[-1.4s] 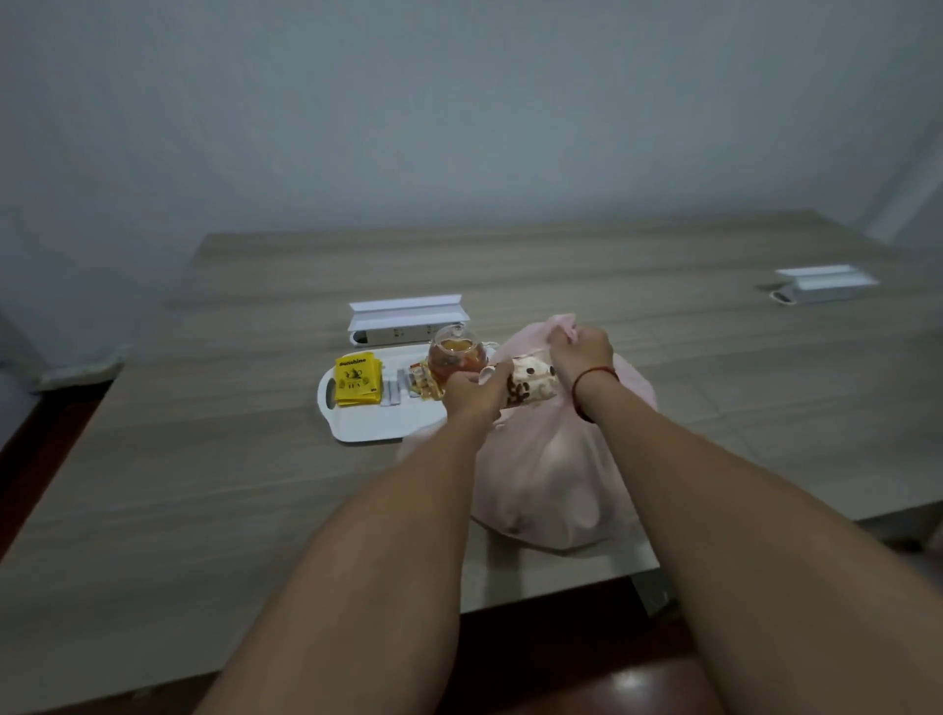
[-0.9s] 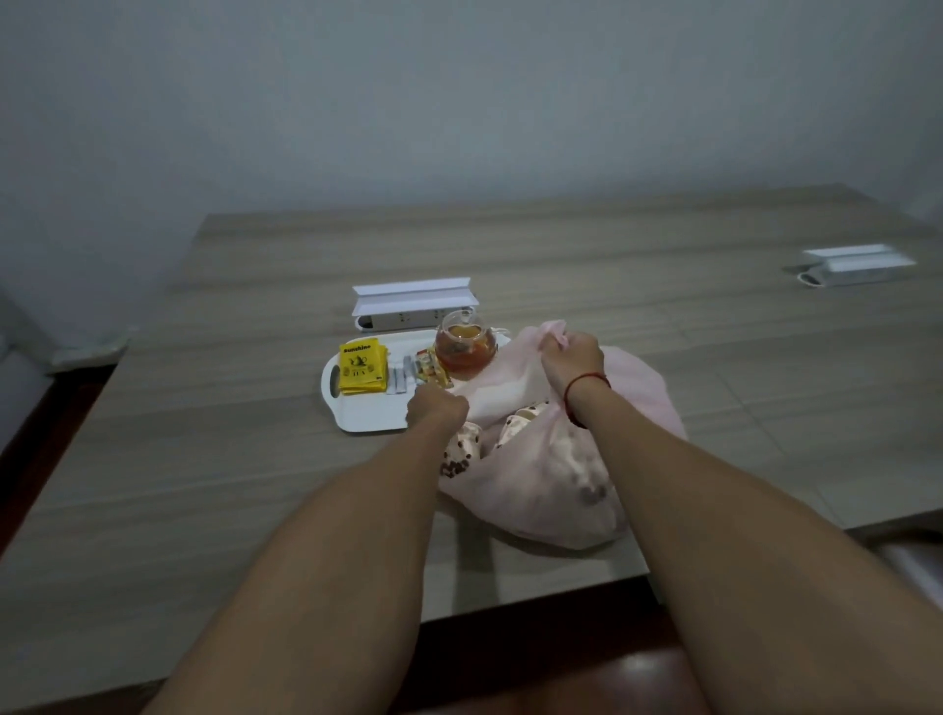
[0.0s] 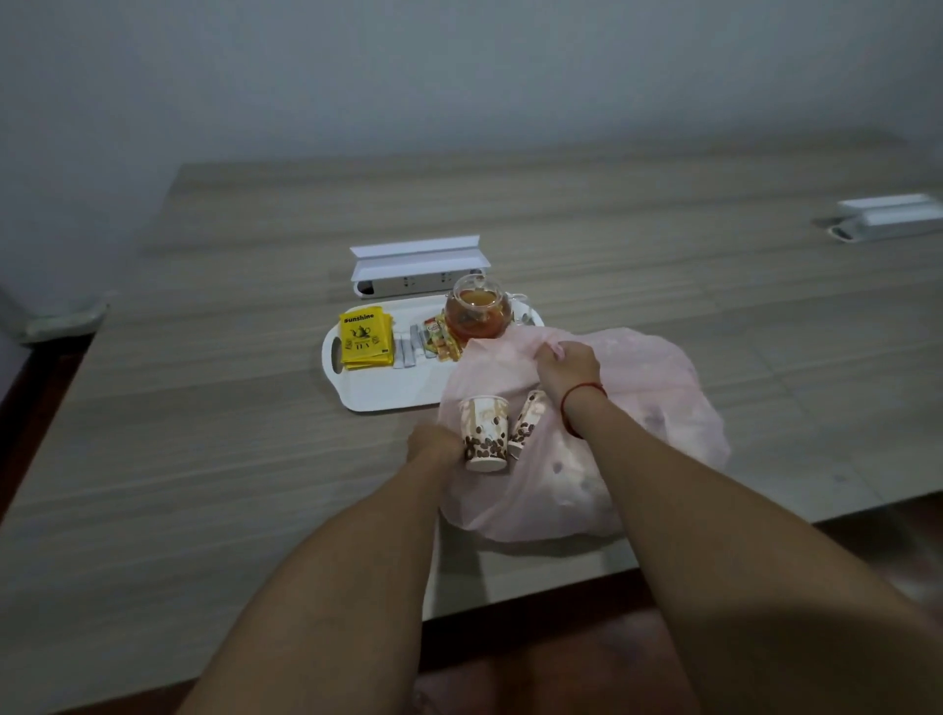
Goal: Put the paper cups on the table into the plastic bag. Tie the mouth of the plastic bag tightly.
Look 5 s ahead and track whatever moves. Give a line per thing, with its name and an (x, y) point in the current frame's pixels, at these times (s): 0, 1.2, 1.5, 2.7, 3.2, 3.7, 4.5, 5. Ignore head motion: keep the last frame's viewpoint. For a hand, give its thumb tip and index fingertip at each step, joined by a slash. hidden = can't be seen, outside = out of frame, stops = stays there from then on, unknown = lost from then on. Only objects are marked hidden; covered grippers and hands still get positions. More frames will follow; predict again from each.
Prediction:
pink plastic bag of paper cups: (567, 439) (541, 419) (527, 408) (536, 420) (507, 437) (497, 448) (505, 421) (504, 402)
left hand: (453, 442)/(443, 448) (327, 341)/(368, 338) (363, 326)/(406, 333) (365, 363)/(370, 358) (395, 318)/(402, 322) (447, 376)/(406, 384) (410, 277)/(406, 298) (379, 327)/(400, 312)
right hand: (555, 348)/(551, 369) (632, 298)/(671, 345) (594, 296)/(651, 338) (651, 345)/(640, 347) (579, 326)/(572, 348) (607, 367)/(598, 372) (586, 324)/(570, 353) (585, 313)/(579, 321)

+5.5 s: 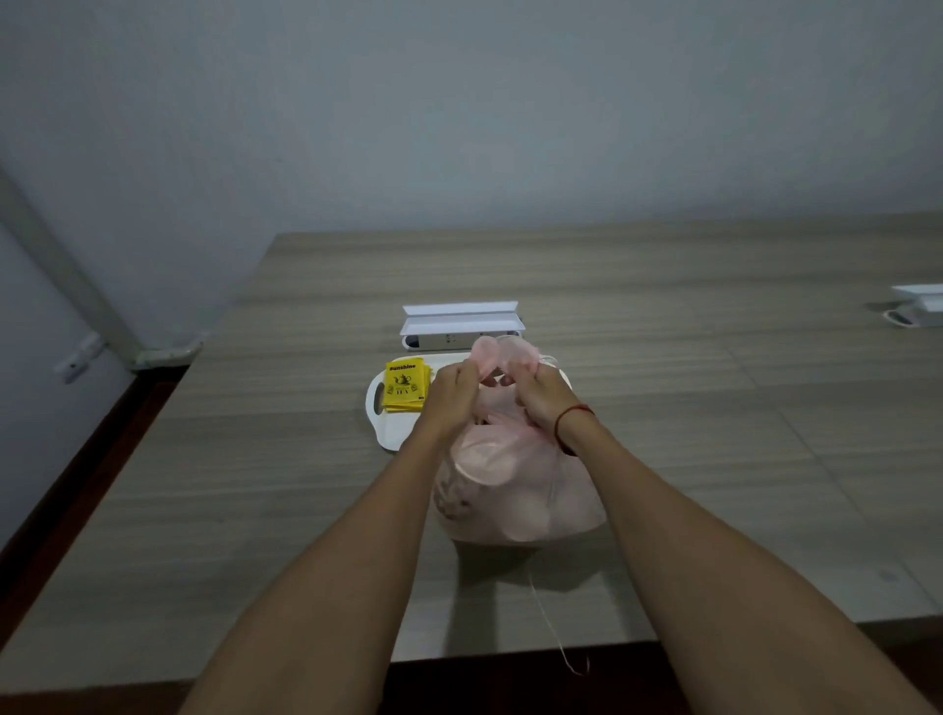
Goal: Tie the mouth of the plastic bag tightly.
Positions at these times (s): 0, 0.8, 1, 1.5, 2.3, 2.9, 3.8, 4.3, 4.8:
pink plastic bag of paper cups: (508, 464) (482, 477) (488, 476) (487, 480) (491, 488) (489, 475) (481, 486) (468, 476) (465, 477)
left hand: (474, 363)/(494, 392) (370, 384)/(373, 392) (406, 377)/(411, 385) (470, 382)/(478, 380) (478, 379)/(491, 396) (467, 375)/(494, 391) (477, 399)/(484, 402) (414, 414)/(420, 424) (436, 419)/(433, 413)
right hand: (515, 359)/(504, 380) (539, 371)/(519, 379) (512, 373)/(489, 389) (490, 396)/(484, 396) (468, 411)/(462, 375) (492, 380)/(482, 381) (489, 378)/(478, 380) (516, 411)/(505, 418) (486, 406)/(477, 413)

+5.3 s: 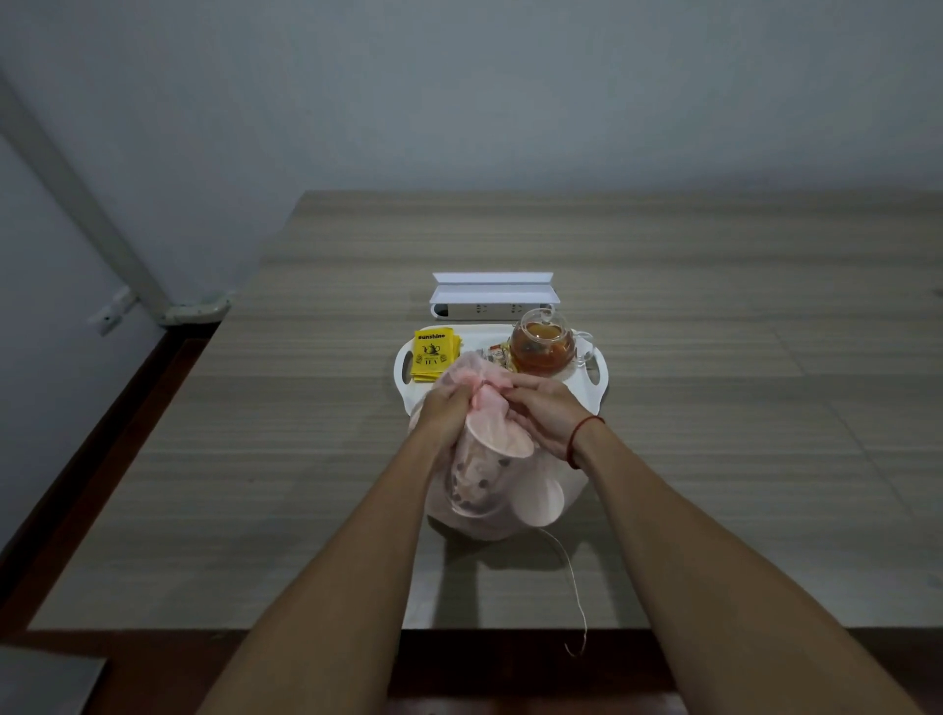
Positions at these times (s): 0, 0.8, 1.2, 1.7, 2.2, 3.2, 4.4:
pink plastic bag of paper cups: (492, 460) (501, 469) (501, 466) (497, 460) (495, 462) (483, 462) (367, 469)
left hand: (473, 382)/(487, 391) (504, 385)/(491, 376) (493, 375)/(497, 367) (501, 382)/(510, 385) (497, 384)/(489, 385) (473, 399)/(474, 400) (268, 434)/(288, 475)
right hand: (497, 391)/(486, 380) (509, 400)/(498, 401) (498, 363)/(497, 389) (511, 358)/(505, 394) (501, 365)/(499, 388) (506, 375)/(503, 382) (402, 422)/(413, 443)

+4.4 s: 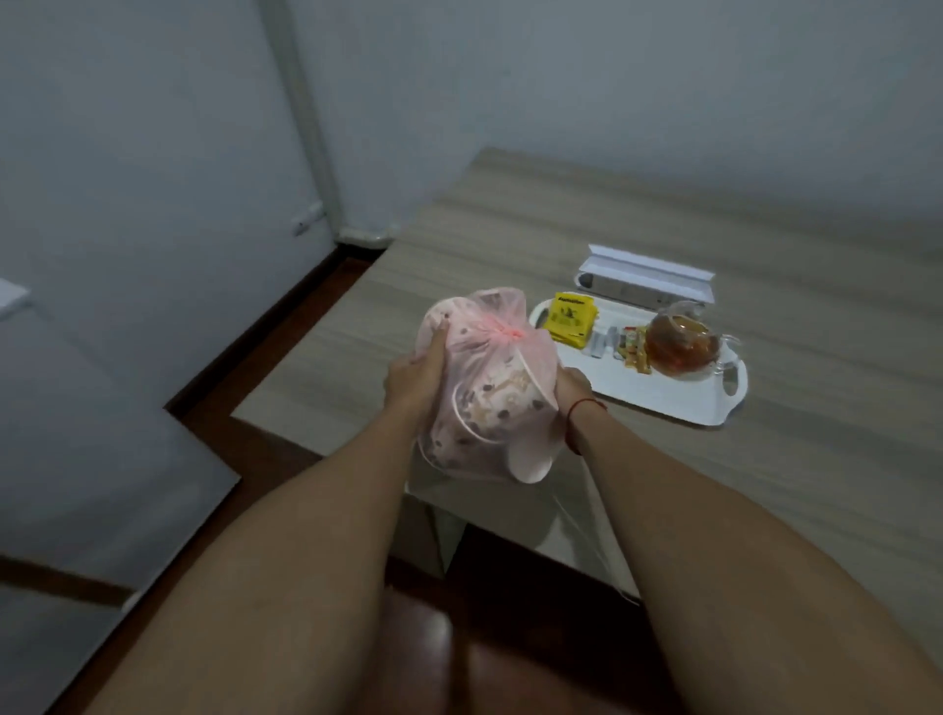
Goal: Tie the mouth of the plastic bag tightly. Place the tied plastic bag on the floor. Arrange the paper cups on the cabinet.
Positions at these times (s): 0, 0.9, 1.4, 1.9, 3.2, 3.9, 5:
pink plastic bag of paper cups: (491, 388) outside outside outside outside hidden hidden
right hand: (542, 351)/(539, 377) outside unknown

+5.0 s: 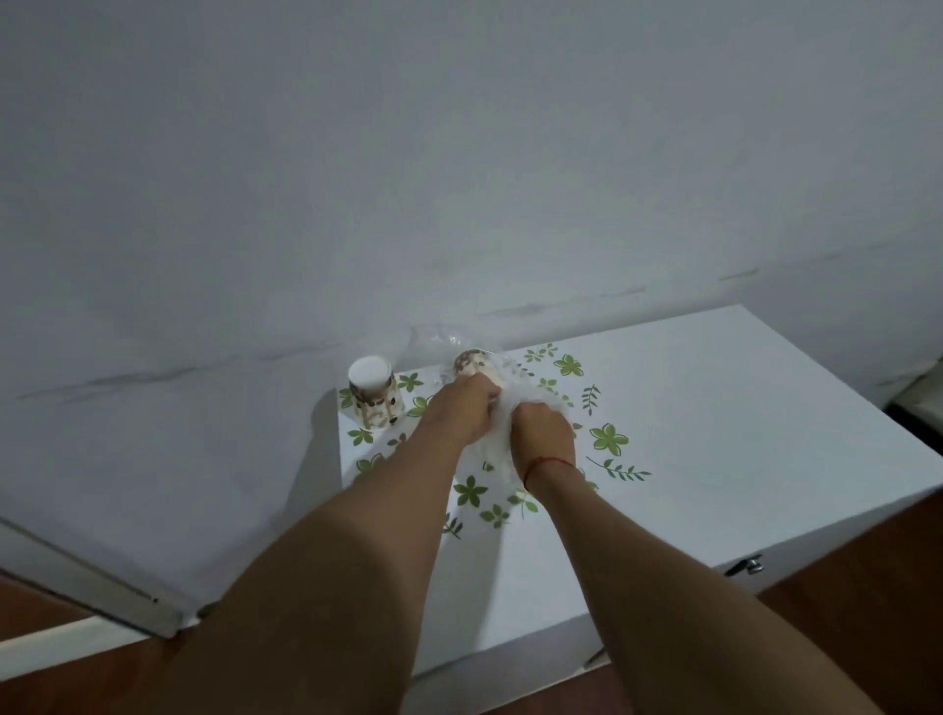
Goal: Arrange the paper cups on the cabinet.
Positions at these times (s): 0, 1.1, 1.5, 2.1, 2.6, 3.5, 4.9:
stack of patterned paper cups: hidden (526, 440) (539, 451) (530, 485) (408, 395) (385, 381) (383, 391)
stack of patterned paper cups: (474, 367) (502, 379) (502, 379) (502, 379) (502, 379) (502, 379) hidden
clear plastic cup sleeve: (497, 395) (496, 397) (505, 388) (505, 414) (505, 414) (505, 414) (507, 383)
left hand: (479, 402)/(495, 397) (491, 425)/(488, 428) (485, 412)/(475, 427) (517, 476)/(523, 480) (380, 369)/(406, 380) (356, 349)/(364, 365) (469, 369)/(463, 401)
right hand: (536, 418)/(525, 417) (570, 449)/(548, 436) (581, 454)/(558, 432) (554, 495)/(552, 478) (408, 436)/(430, 354) (371, 402)/(390, 369) unknown

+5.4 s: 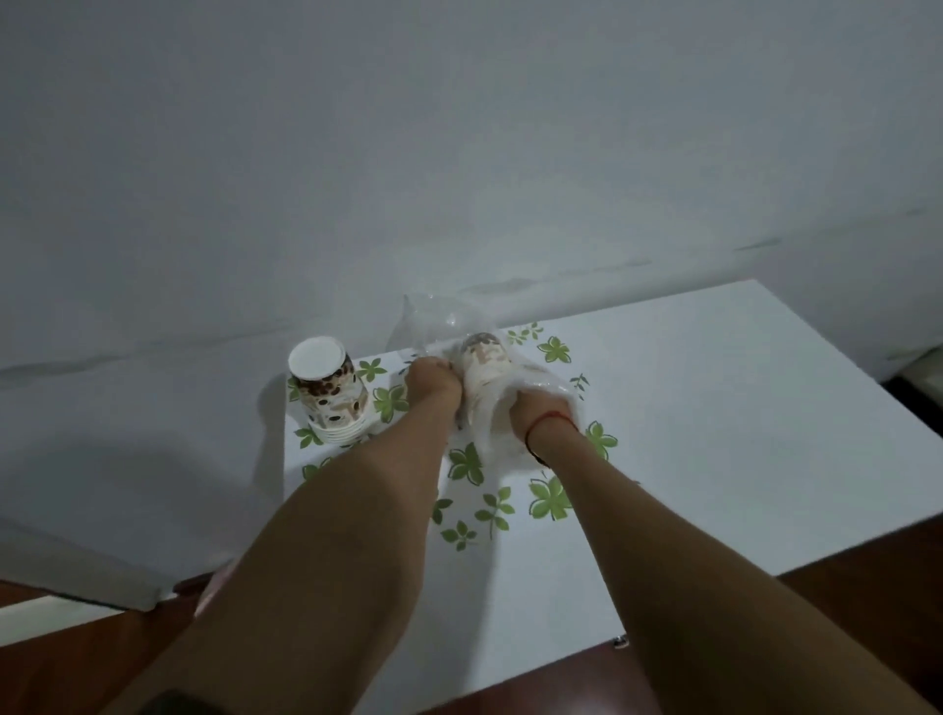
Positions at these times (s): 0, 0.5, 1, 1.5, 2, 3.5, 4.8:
stack of patterned paper cups: (488, 372) (508, 414) (546, 445) (541, 427) (538, 455) (290, 327) (323, 369)
clear plastic cup sleeve: (491, 380) (509, 406) (525, 380) (508, 367) (505, 375) (469, 470) (501, 456)
left hand: (443, 369)/(450, 374) (467, 408)/(473, 430) (499, 433)/(506, 431) (533, 408)/(508, 423) (518, 418)/(501, 459) (255, 264)/(292, 307) (386, 436)/(372, 470)
right hand: (517, 398)/(520, 393) (554, 445)/(553, 434) (597, 455)/(591, 432) (583, 415)/(560, 398) (542, 445)/(543, 431) (256, 414)/(306, 291) (500, 442)/(516, 450)

